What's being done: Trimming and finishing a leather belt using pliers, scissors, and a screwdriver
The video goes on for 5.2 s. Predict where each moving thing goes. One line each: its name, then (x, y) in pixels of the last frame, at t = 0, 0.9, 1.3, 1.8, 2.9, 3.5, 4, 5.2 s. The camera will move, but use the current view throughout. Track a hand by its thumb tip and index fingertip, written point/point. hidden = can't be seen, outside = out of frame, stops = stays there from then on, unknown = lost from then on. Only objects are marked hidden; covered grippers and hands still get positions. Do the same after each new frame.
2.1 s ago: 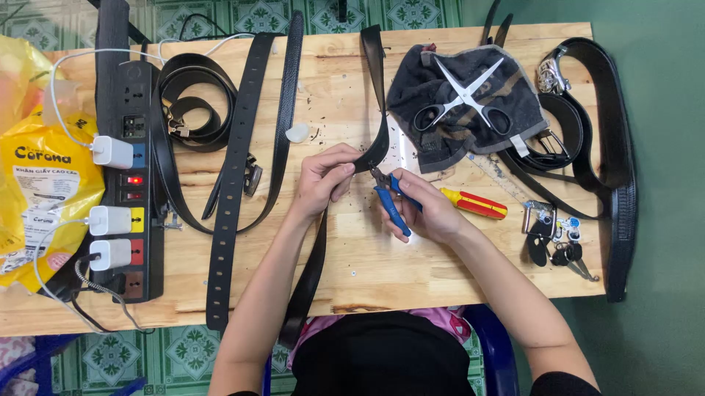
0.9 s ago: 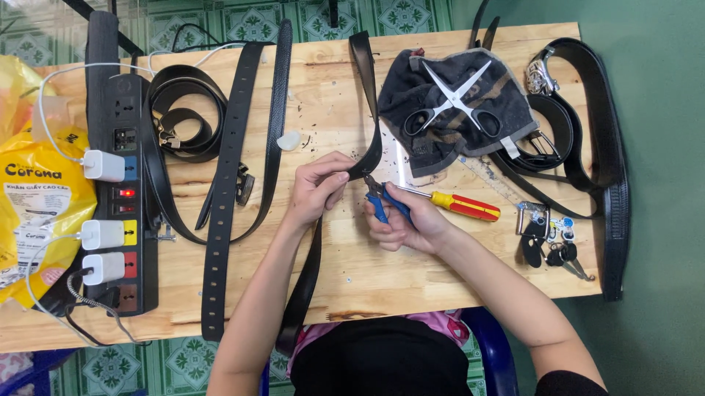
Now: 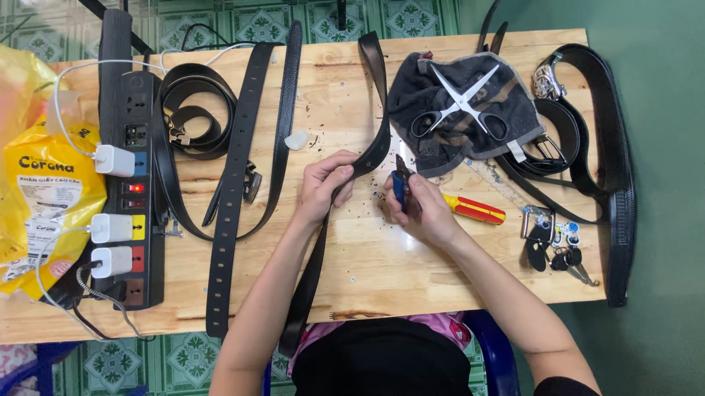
black leather belt strap: (348, 175) (383, 185) (363, 182) (335, 177) (348, 174) (354, 176) (353, 176) (353, 183)
blue-handled cutting pliers: (401, 181) (433, 179) (432, 169) (422, 168) (395, 198) stops
left hand: (350, 167)/(365, 159) (383, 184)/(390, 173) (362, 175)/(374, 162) (335, 160)/(347, 148) (347, 169)/(365, 163) (352, 171)/(366, 166) (352, 174)/(366, 165) (351, 179)/(361, 180)
right hand: (411, 175)/(384, 183) (404, 180)/(413, 172) (420, 163)/(430, 155) (416, 168)/(413, 160) (398, 199)/(396, 204) (408, 192)/(396, 213) (404, 188)/(404, 210) (401, 194)/(405, 210)

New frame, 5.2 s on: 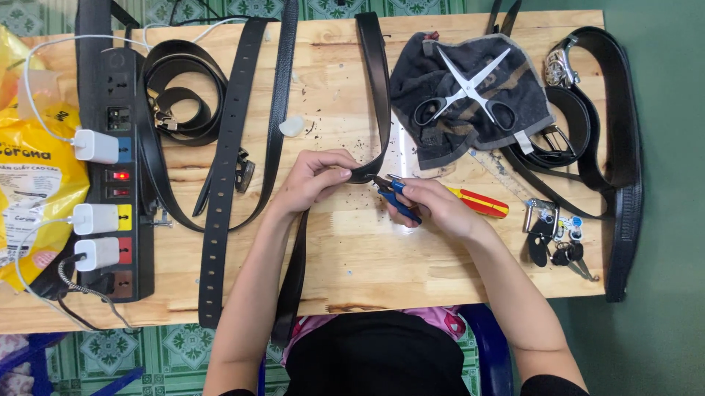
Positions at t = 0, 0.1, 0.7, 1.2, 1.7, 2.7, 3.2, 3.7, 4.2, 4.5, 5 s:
left hand: (350, 171)/(361, 172) (352, 169)/(362, 173) (343, 165)/(360, 167) (346, 170)/(362, 168) (344, 165)/(361, 167) (349, 172)/(360, 166) (354, 176)/(365, 173) (347, 168)/(361, 168) (349, 166)/(366, 158) stops

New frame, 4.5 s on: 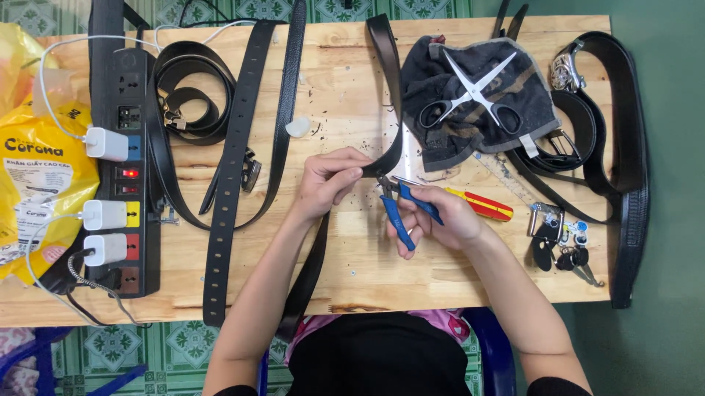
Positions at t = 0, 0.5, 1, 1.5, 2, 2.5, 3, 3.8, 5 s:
right hand: (413, 190)/(411, 211) (413, 187)/(412, 208) (417, 188)/(413, 211) (417, 185)/(413, 206) (411, 190)/(403, 212) (399, 220)/(383, 230) (405, 187)/(399, 207) stops

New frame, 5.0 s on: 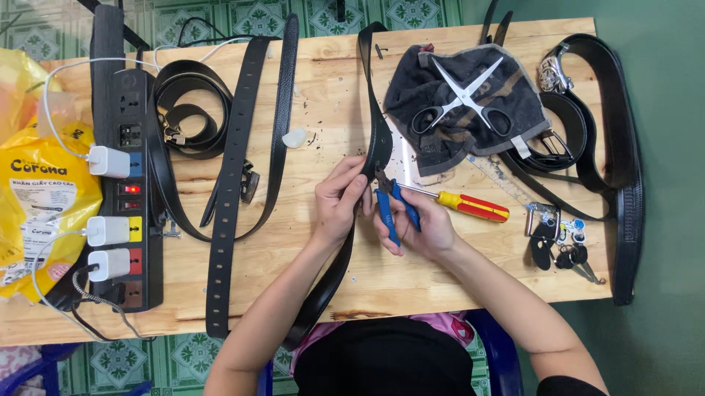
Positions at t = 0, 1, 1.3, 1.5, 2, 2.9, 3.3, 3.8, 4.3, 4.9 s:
black leather belt strap: (368, 176) (364, 176) (369, 177) (368, 176) (362, 173) (362, 173) (344, 176) (341, 191) (348, 185) (352, 189)
blue-handled cutting pliers: (391, 200) (389, 200) (396, 199) (403, 199) (391, 201) (399, 200) (399, 214) (401, 203) (402, 190) (389, 197)
left hand: (362, 174)/(370, 154) (358, 175)/(367, 154) (363, 177)/(372, 159) (363, 174)/(374, 155) (358, 174)/(367, 160) (357, 172)/(365, 164) (342, 164)/(357, 158) (349, 166)/(374, 156) (366, 181)/(350, 144) (368, 181)/(356, 145)
right hand: (406, 189)/(400, 208) (407, 191)/(400, 213) (412, 186)/(405, 206) (418, 186)/(411, 207) (406, 191)/(400, 212) (409, 185)/(408, 206) (413, 206)/(416, 227) (411, 199)/(409, 220) (415, 185)/(410, 208) (405, 193)/(399, 215)

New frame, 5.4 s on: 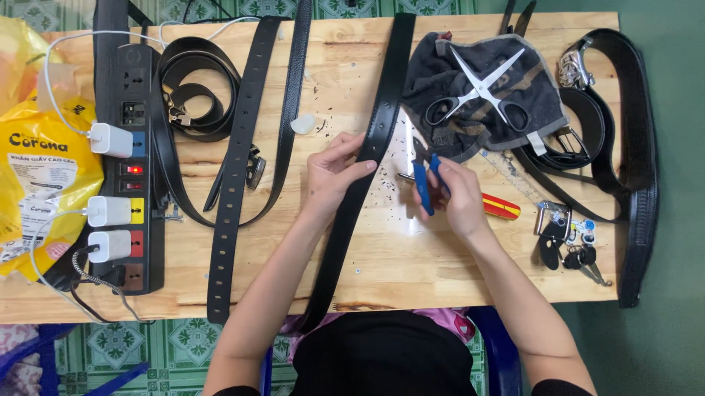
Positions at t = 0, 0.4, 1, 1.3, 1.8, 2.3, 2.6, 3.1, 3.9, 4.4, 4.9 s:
black leather belt strap: (361, 176) (363, 175) (372, 170) (371, 172) (368, 176) (356, 175) (351, 174) (379, 182) (390, 184) (392, 183) (396, 184)
blue-handled cutting pliers: (426, 174) (407, 185) (402, 184) (407, 179) (431, 152) (424, 159) (439, 159) stops
red and yellow screwdriver: (485, 204) (485, 204) (485, 204) (485, 204) (485, 204) (485, 204) (485, 204) (513, 212) (511, 206) (507, 206) (496, 218)
left hand: (380, 164)/(366, 129) (381, 165)/(369, 129) (383, 165)/(372, 135) (386, 165)/(377, 134) (375, 154)/(376, 149) (363, 151)/(364, 154) (354, 145)/(361, 150) (379, 161)/(383, 160) (389, 164)/(404, 189) (392, 163)/(402, 187) (394, 170)/(399, 191)
right hand: (438, 164)/(432, 189) (422, 177)/(413, 200) (415, 180)/(402, 196) (424, 178)/(407, 191) (423, 163)/(436, 158) (418, 166)/(445, 174) (398, 193)/(410, 188) (420, 180)/(410, 175) (417, 177)/(414, 180) stops

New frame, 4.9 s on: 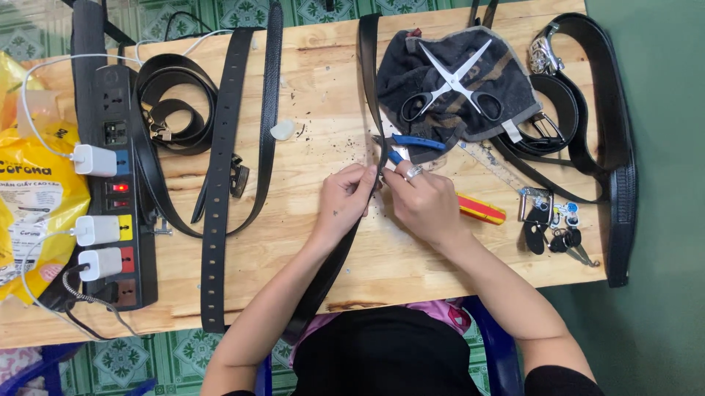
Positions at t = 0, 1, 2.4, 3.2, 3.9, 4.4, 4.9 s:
black leather belt strap: (376, 180) (360, 215) (376, 208) (392, 200) (384, 196) stops
red and yellow screwdriver: (460, 204) (398, 219) hidden hidden hidden hidden (385, 173)
left hand: (372, 168)/(379, 188) (375, 204)/(373, 186) (361, 183)/(376, 207) (375, 173)/(386, 201) (366, 170)/(379, 197) (368, 172)/(376, 200) (366, 177)/(368, 203)
right hand: (395, 175)/(387, 177) (378, 183)/(399, 199) (382, 189)/(373, 204) (393, 166)/(386, 188) (386, 163)/(382, 188) (389, 165)/(385, 192) (387, 170)/(384, 200)

